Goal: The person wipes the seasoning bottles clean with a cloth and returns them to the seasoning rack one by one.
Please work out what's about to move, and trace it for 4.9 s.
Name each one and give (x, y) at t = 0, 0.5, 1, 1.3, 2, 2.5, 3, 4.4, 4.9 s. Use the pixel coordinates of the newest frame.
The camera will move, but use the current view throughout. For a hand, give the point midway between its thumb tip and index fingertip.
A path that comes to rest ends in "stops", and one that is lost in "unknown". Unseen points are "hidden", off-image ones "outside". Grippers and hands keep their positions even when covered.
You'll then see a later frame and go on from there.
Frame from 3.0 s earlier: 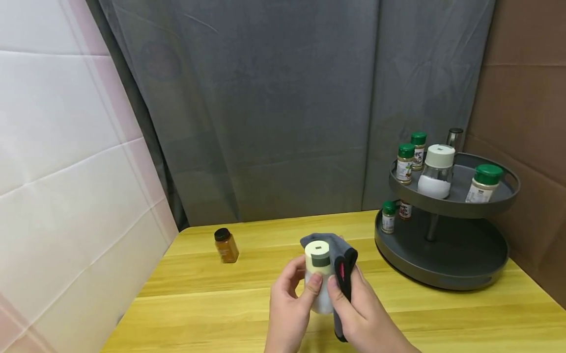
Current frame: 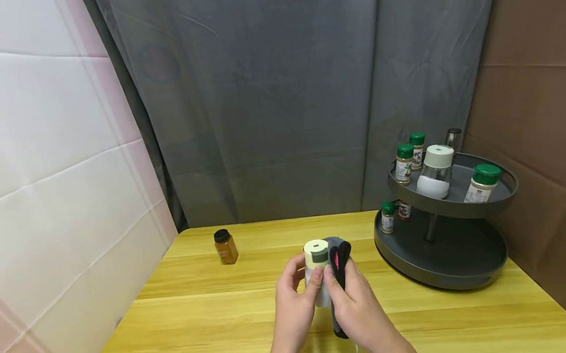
gray cloth with black trim: (339, 270) (336, 270) (333, 278) (338, 270) (337, 278) (340, 268) (343, 269) (334, 281) (333, 281)
right hand: (311, 258) (308, 260) (309, 262) (311, 260) (310, 266) (313, 260) (316, 260) (310, 268) (308, 269)

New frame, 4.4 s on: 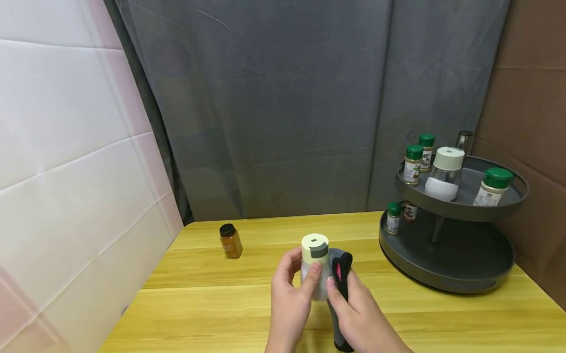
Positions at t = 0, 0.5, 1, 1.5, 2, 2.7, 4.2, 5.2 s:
salt shaker with pale yellow cap: (316, 267) (313, 267) (317, 267) (322, 268) stops
gray cloth with black trim: (340, 278) (338, 279) (341, 278) (346, 274) (349, 266) (345, 277) (348, 267) (344, 275)
left hand: (305, 253) (303, 253) (306, 253) (311, 254) stops
right hand: (316, 265) (314, 266) (316, 266) (321, 263) (324, 255) (320, 263) (324, 249) (324, 254)

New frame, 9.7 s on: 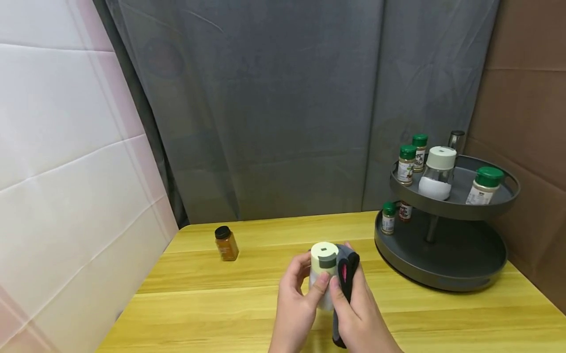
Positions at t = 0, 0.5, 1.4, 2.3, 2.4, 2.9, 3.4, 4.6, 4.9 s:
salt shaker with pale yellow cap: (324, 275) (317, 273) (327, 279) (317, 276) (318, 277) (319, 276) (305, 274) (324, 279) (320, 275)
gray cloth with black trim: (346, 275) (340, 283) (346, 271) (338, 282) (341, 281) (337, 277) (341, 287) (346, 276) (337, 272)
left hand: (314, 260) (307, 258) (319, 265) (306, 261) (309, 262) (309, 261) (289, 250) (312, 269) (310, 267)

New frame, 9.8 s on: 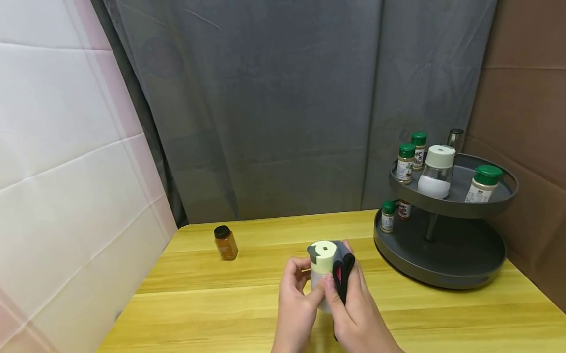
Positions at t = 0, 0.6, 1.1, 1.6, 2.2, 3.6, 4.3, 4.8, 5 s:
salt shaker with pale yellow cap: (323, 276) (315, 272) (320, 277) (321, 275) (312, 268) (317, 273) (321, 274) (321, 275) (315, 271)
gray cloth with black trim: (341, 271) (337, 277) (351, 263) (339, 267) (329, 271) (335, 270) (341, 265) (340, 265) (335, 275)
left hand: (311, 266) (299, 256) (307, 258) (313, 257) (303, 256) (308, 258) (312, 258) (311, 259) (307, 257)
right hand: (322, 255) (318, 260) (340, 240) (319, 259) (312, 261) (317, 257) (322, 252) (319, 253) (317, 261)

